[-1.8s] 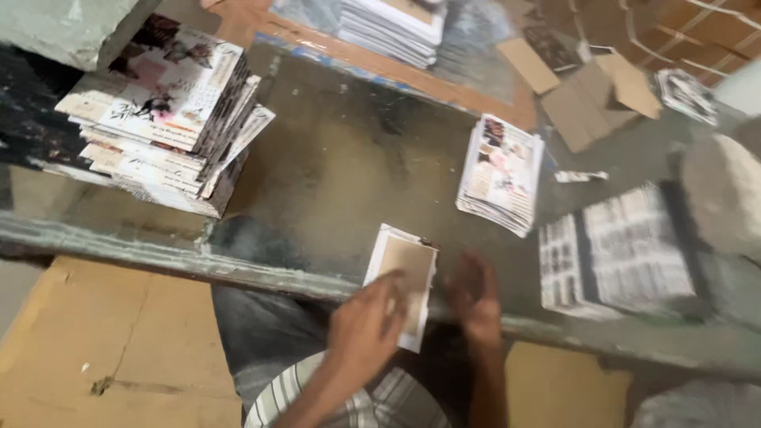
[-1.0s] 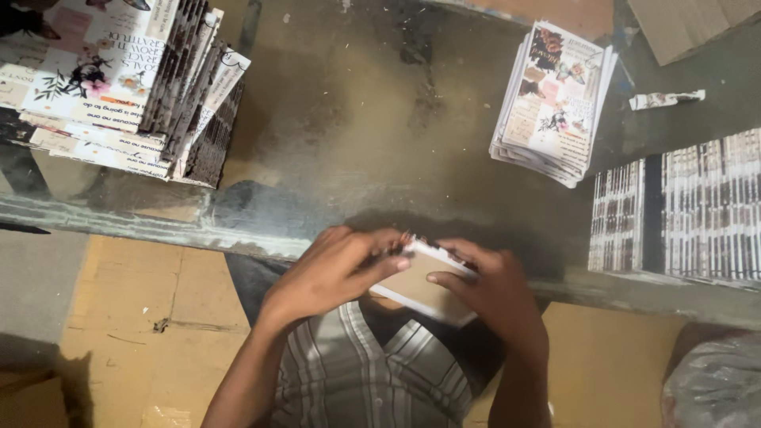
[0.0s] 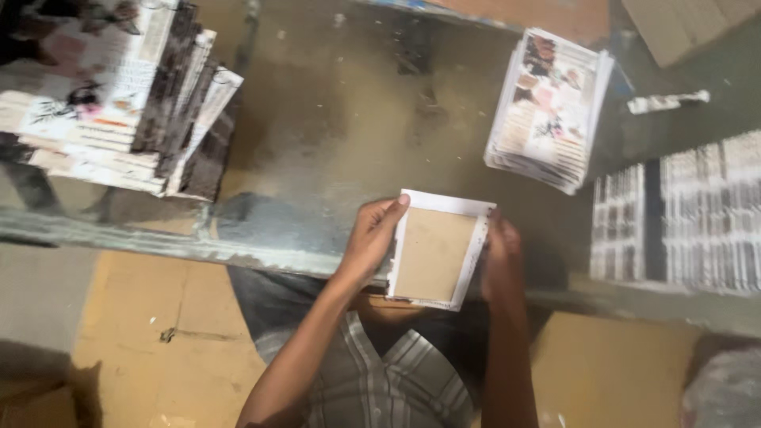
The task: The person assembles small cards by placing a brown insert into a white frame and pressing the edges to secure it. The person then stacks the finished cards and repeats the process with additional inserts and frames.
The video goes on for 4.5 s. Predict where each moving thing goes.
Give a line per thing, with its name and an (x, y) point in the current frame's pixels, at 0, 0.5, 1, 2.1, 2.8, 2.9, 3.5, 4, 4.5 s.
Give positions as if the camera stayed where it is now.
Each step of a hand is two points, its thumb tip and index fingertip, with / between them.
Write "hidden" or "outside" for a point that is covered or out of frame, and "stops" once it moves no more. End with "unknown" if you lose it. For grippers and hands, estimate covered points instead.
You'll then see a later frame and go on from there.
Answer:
white-edged card with brown insert: (436, 251) (419, 259) (391, 288) (399, 267) (398, 278) (401, 271) (441, 238) (420, 243) outside
left hand: (405, 196)/(420, 220) (406, 204)/(415, 206) (382, 240)/(401, 207) (455, 190)/(464, 165) (468, 212)/(483, 195) (459, 196)/(460, 179) (380, 228)/(373, 252) (374, 258)/(381, 255) (286, 1)/outside
right hand: (483, 221)/(473, 218) (469, 220)/(462, 220) (439, 242)/(438, 236) (424, 255)/(429, 235) (410, 264)/(493, 226) (406, 274)/(488, 226) (469, 258)/(518, 231) (497, 230)/(482, 230) (466, 235)/(471, 228)

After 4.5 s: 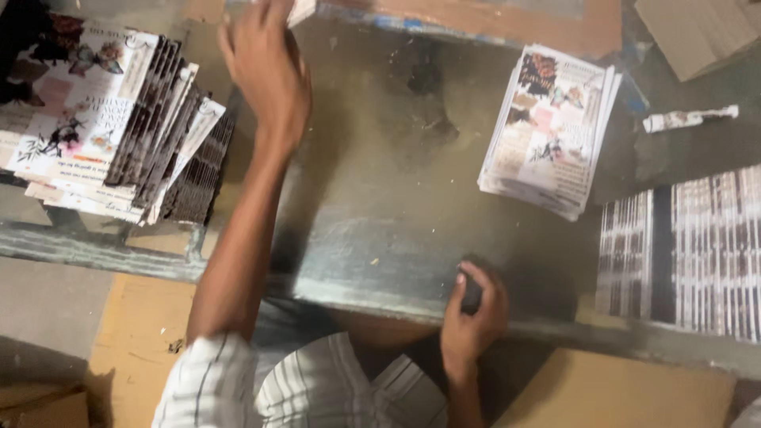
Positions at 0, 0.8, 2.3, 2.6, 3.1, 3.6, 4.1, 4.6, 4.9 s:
white-edged card with brown insert: (298, 10) outside (417, 299) (415, 296) (408, 297) (401, 296) (393, 244) (146, 110) (146, 110)
left hand: (280, 44)/(285, 4) outside (404, 288)/(418, 248) (404, 245)/(421, 230) (461, 217)/(473, 194) (477, 217)/(494, 196) (340, 242)/(352, 223) (205, 212)/(140, 155) (226, 240)/(158, 188)
right hand: (465, 278)/(471, 270) (455, 266)/(454, 263) (440, 287)/(447, 255) (433, 305)/(445, 247) (431, 302)/(459, 246) (420, 311)/(501, 255) (458, 316)/(530, 279) (478, 297)/(508, 274) (496, 297)/(523, 275)

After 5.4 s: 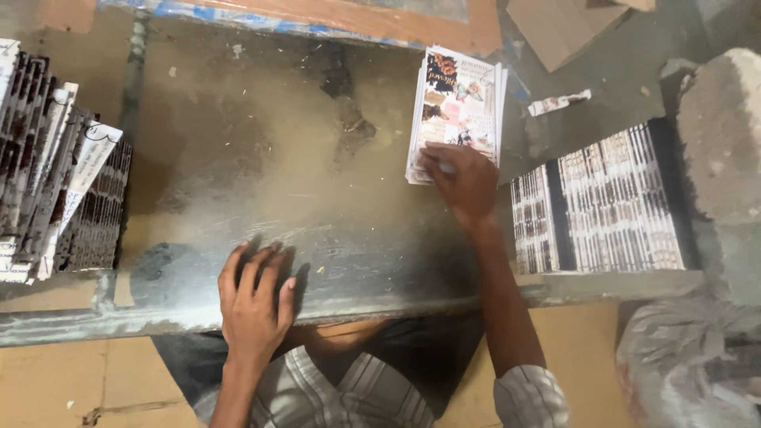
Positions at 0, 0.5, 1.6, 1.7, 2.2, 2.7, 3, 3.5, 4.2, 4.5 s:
white-edged card with brown insert: (459, 113) (459, 113) (468, 84) (465, 91) (460, 92) (502, 89) (447, 236) (343, 288) (347, 259) (347, 250)
left hand: (291, 279)/(281, 254) (290, 280)/(285, 261) (286, 277)/(283, 270) (306, 270)/(301, 259) (432, 208)/(433, 157) (437, 209)/(424, 150) (380, 218)/(375, 141) (316, 294)/(350, 269) (323, 246)/(336, 220) (322, 246)/(336, 225)
right hand: (419, 160)/(425, 148) (422, 160)/(426, 153) (465, 115)/(462, 121) (461, 118)/(458, 122) (451, 121)/(453, 121) (579, 87)/(569, 73) (552, 188)/(527, 169) (392, 265)/(390, 247) (383, 231)/(376, 218) (366, 241)/(347, 213)

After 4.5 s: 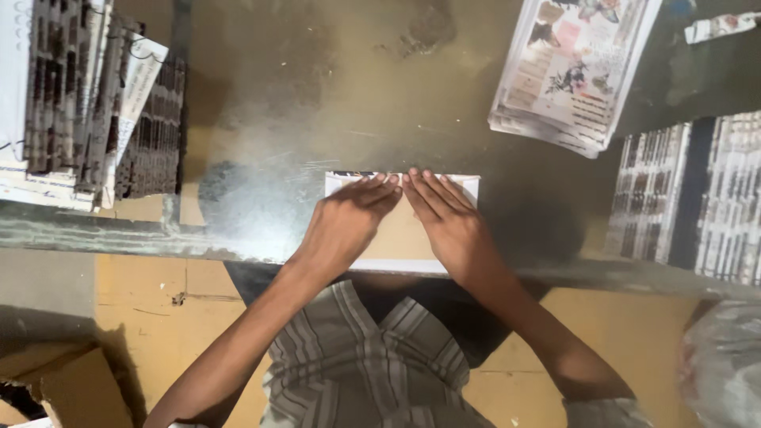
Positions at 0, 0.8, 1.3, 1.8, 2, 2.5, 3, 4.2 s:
white-edged card with brown insert: (402, 222) (396, 225) (398, 228) (400, 230) (398, 233) (400, 232) (404, 233) (413, 234)
left hand: (375, 215)/(393, 193) (366, 214)/(388, 189) (363, 236)/(332, 177) (394, 252)/(357, 185) (435, 263)/(402, 187) (408, 244)/(359, 173) (399, 237)/(345, 173) (381, 239)/(363, 237)
right hand: (425, 218)/(408, 184) (436, 238)/(474, 184) (431, 234)/(454, 186) (430, 234)/(455, 188) (429, 235)/(453, 188) (426, 234)/(453, 188) (411, 238)/(422, 195) (420, 264)/(508, 223)

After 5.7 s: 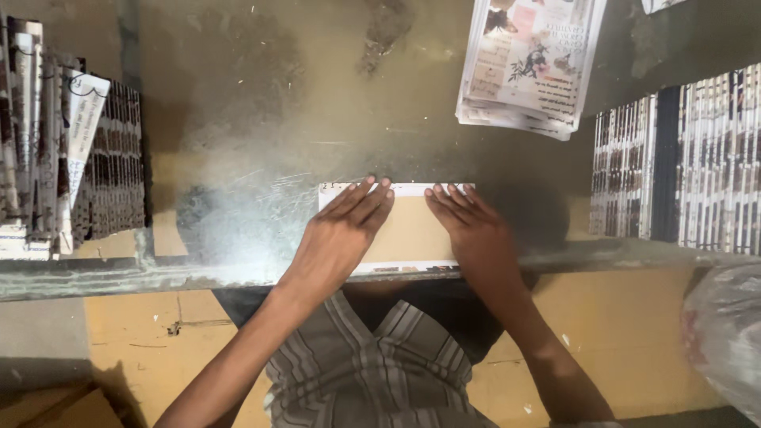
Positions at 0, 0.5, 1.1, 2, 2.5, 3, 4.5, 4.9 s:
white-edged card with brown insert: (396, 229) (395, 229) (393, 234) (399, 228) (403, 226) (401, 237) (382, 267) (380, 264)
left hand: (366, 227)/(385, 191) (368, 226)/(382, 200) (344, 240)/(295, 196) (361, 220)/(378, 218) (364, 169)/(388, 176) (357, 167)/(379, 184) (352, 205)/(369, 192) (374, 243)/(384, 194)
right hand: (450, 222)/(433, 193) (406, 245)/(431, 188) (419, 249)/(458, 198) (430, 243)/(430, 212) (461, 177)/(437, 176) (454, 175)/(441, 179) (417, 208)/(419, 192) (405, 224)/(406, 195)

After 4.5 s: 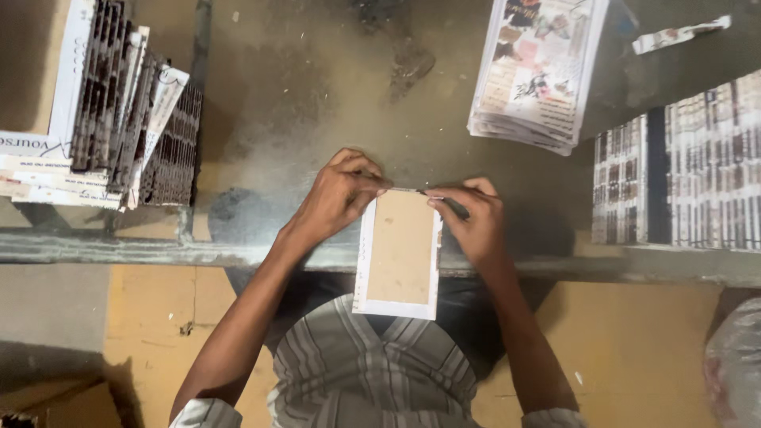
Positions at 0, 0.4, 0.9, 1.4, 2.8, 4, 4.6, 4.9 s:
white-edged card with brown insert: (400, 252) (398, 247) (405, 246) (406, 252) (457, 212) (414, 222) (409, 236) (404, 241)
left hand: (376, 193)/(392, 181) (393, 229)/(405, 184) (393, 182)/(403, 180) (448, 175)/(456, 155) (401, 246)/(405, 237) (387, 162)/(399, 177) (383, 185)/(392, 176) (392, 222)/(406, 177)
right hand: (434, 201)/(436, 185) (423, 212)/(425, 184) (419, 223)/(417, 186) (424, 228)/(437, 202) (471, 209)/(474, 191) (477, 182)/(461, 185) (450, 201)/(452, 182) (438, 207)/(442, 188)

